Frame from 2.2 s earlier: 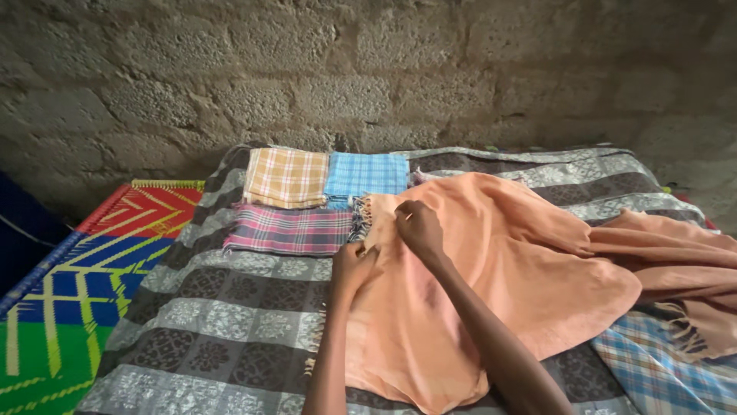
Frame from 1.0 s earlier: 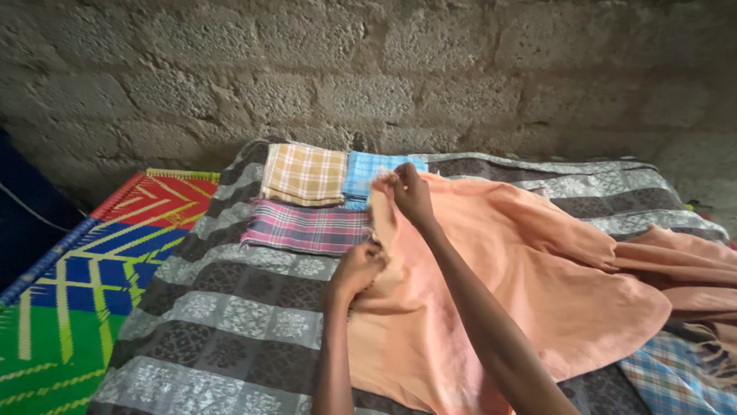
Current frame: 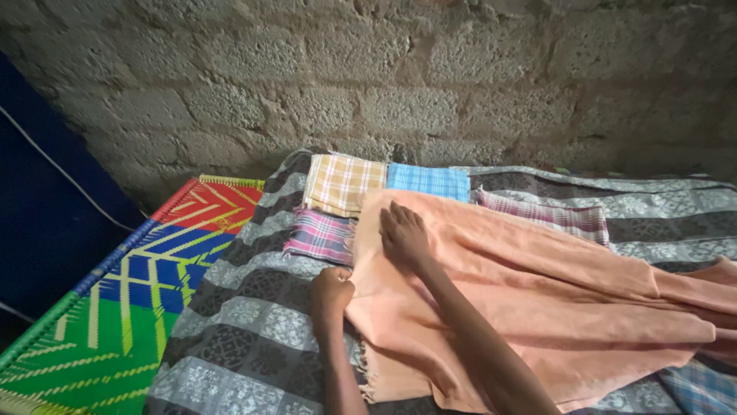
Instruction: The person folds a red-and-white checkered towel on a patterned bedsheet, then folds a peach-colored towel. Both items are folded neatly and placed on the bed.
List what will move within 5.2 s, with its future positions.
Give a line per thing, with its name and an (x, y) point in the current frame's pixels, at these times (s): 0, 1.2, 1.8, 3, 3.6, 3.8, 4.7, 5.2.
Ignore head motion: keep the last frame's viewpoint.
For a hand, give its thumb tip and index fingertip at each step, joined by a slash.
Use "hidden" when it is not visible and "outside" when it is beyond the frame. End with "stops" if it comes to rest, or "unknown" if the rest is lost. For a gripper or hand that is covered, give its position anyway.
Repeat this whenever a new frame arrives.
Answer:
peach fringed towel: (524, 294) (514, 295) (512, 295) (515, 299) (510, 288) (496, 282) (493, 280) (528, 295)
left hand: (346, 280)/(348, 276) (339, 286)/(344, 275) (335, 279)/(326, 280) (374, 248)/(360, 228) (364, 240)/(358, 223) (359, 237)/(352, 219) (358, 248)/(337, 231) (354, 255)/(344, 235)
right hand: (384, 230)/(385, 211) (389, 184)/(387, 176) (391, 198)/(386, 185) (399, 204)/(401, 186) (397, 198)/(396, 184) (379, 179)/(385, 158) (368, 209)/(365, 200) (387, 270)/(386, 264)

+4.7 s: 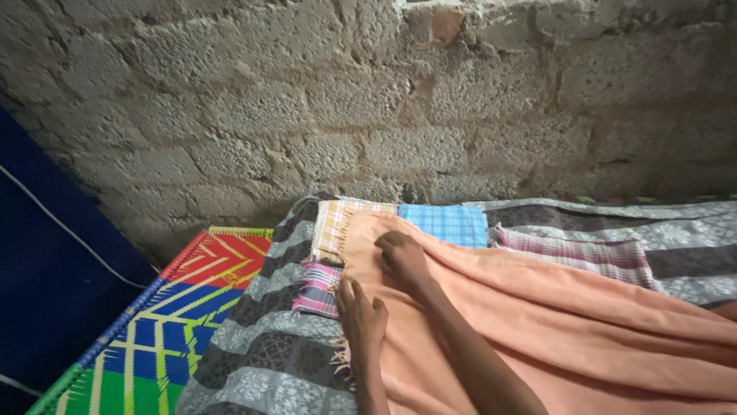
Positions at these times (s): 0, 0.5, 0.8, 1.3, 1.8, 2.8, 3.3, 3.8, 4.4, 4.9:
peach fringed towel: (524, 329) (566, 347) (556, 343) (550, 340) (543, 343) (518, 352) (527, 355) (529, 374) (530, 371) (539, 364)
left hand: (374, 298)/(351, 280) (371, 305)/(359, 284) (342, 324)/(339, 311) (347, 328)/(338, 325) (337, 326)/(331, 320) (284, 370)/(292, 349) (279, 375)/(267, 384) (235, 368)/(254, 381) outside outside
right hand: (381, 257)/(378, 248) (406, 327)/(405, 320) (412, 349)/(410, 339) (384, 411)/(379, 396) outside outside outside outside outside outside

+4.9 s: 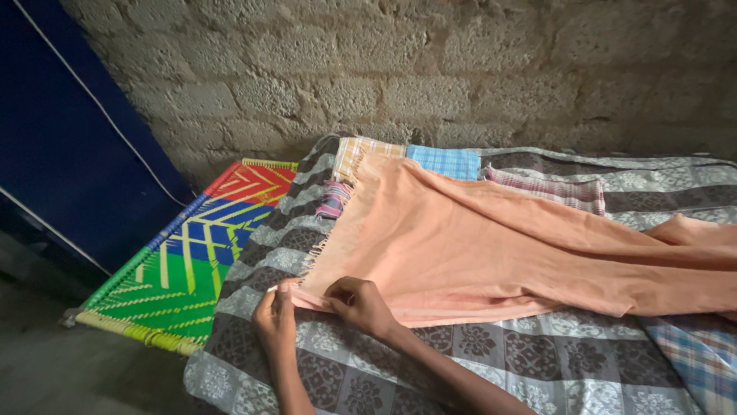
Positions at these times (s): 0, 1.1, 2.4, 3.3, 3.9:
peach fringed towel: (495, 249) (515, 258) (509, 264) (511, 262) (513, 260)
left hand: (285, 286)/(295, 284) (278, 297)/(274, 285) (352, 320)/(356, 310) (344, 325)/(352, 311) (410, 318)/(406, 307)
right hand: (329, 303)/(329, 298) (349, 343)/(350, 335) (370, 339)/(371, 329) (411, 335)/(421, 331) (422, 328)/(420, 317)

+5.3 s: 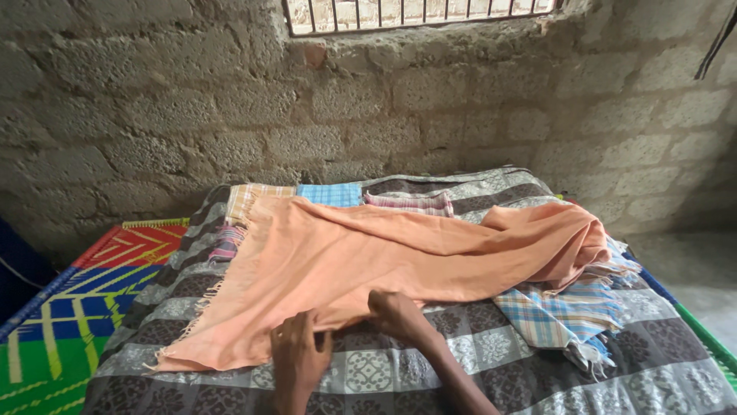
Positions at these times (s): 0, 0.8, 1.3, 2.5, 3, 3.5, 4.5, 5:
peach fringed towel: (386, 259) (380, 260) (379, 265) (374, 277) stops
left hand: (328, 334)/(318, 316) (358, 324)/(359, 314) (371, 333)/(368, 316) (427, 371)/(422, 357) (429, 364)/(436, 356) (432, 359)/(431, 357) (362, 271)/(349, 254) (365, 266)/(350, 246)
right hand: (371, 311)/(376, 307) (409, 315)/(422, 309) (418, 321)/(420, 320) (437, 354)/(450, 355) (421, 329)/(426, 326) (402, 307)/(408, 299) (386, 264)/(393, 242) (390, 256)/(395, 248)

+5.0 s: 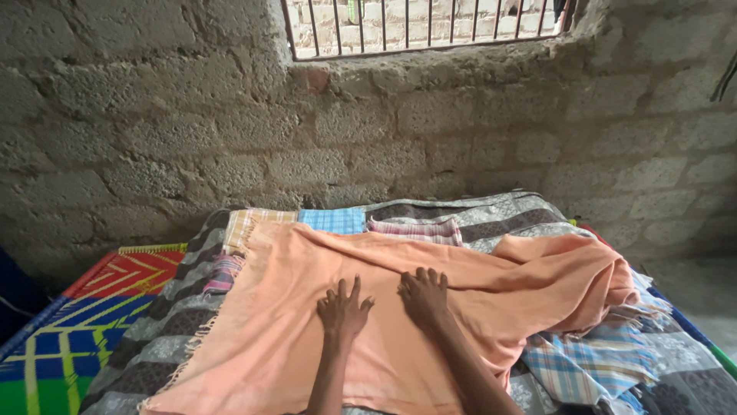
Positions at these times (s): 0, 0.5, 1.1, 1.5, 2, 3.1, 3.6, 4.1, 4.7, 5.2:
peach fringed towel: (386, 309) (387, 307) (393, 304) (395, 300) (400, 298) (412, 289) (412, 293) (412, 293) (418, 291) (425, 289)
left hand: (373, 298)/(357, 276) (369, 284)/(361, 279) (367, 273)/(361, 275) (365, 267)/(359, 273) (364, 267)/(358, 274) (366, 266)/(359, 270) (370, 268)/(363, 254) (338, 265)/(334, 258) (321, 272)/(293, 259) (319, 273)/(291, 261)
right hand: (400, 288)/(405, 279) (399, 274)/(407, 264) (405, 266)/(413, 264) (408, 257)/(412, 254) (410, 244)/(409, 239) (405, 230)/(405, 227) (391, 248)/(400, 231) (362, 273)/(373, 252) (363, 273)/(368, 255) (362, 275)/(367, 253)

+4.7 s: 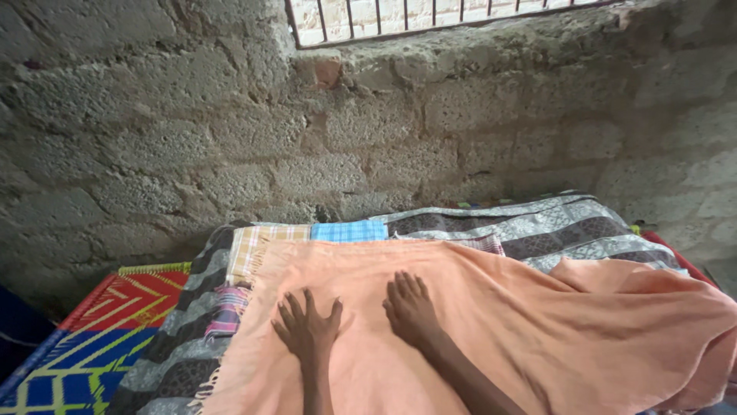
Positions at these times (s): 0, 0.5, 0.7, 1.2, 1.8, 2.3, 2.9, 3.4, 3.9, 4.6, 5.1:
peach fringed towel: (451, 326) (460, 326) (460, 326) (457, 334) (464, 333) (472, 332) (462, 330) (444, 337) (424, 349) (422, 351) (415, 358)
left hand: (338, 304)/(305, 290) (335, 305)/(303, 292) (358, 301)/(342, 285) (372, 309)/(352, 287) (368, 308)/(348, 285) (428, 324)/(415, 300) (436, 333)/(420, 300) (459, 343)/(453, 323) (502, 381)/(499, 365) (507, 378)/(504, 376) (507, 378)/(503, 377)
right hand: (385, 306)/(390, 283) (385, 310)/(389, 283) (386, 311)/(386, 291) (416, 299)/(426, 278) (420, 304)/(429, 282) (438, 300)/(451, 282) (454, 313)/(466, 297) (478, 317)/(486, 308) (502, 322)/(506, 318) (552, 322)/(561, 311) (566, 336)/(585, 317)

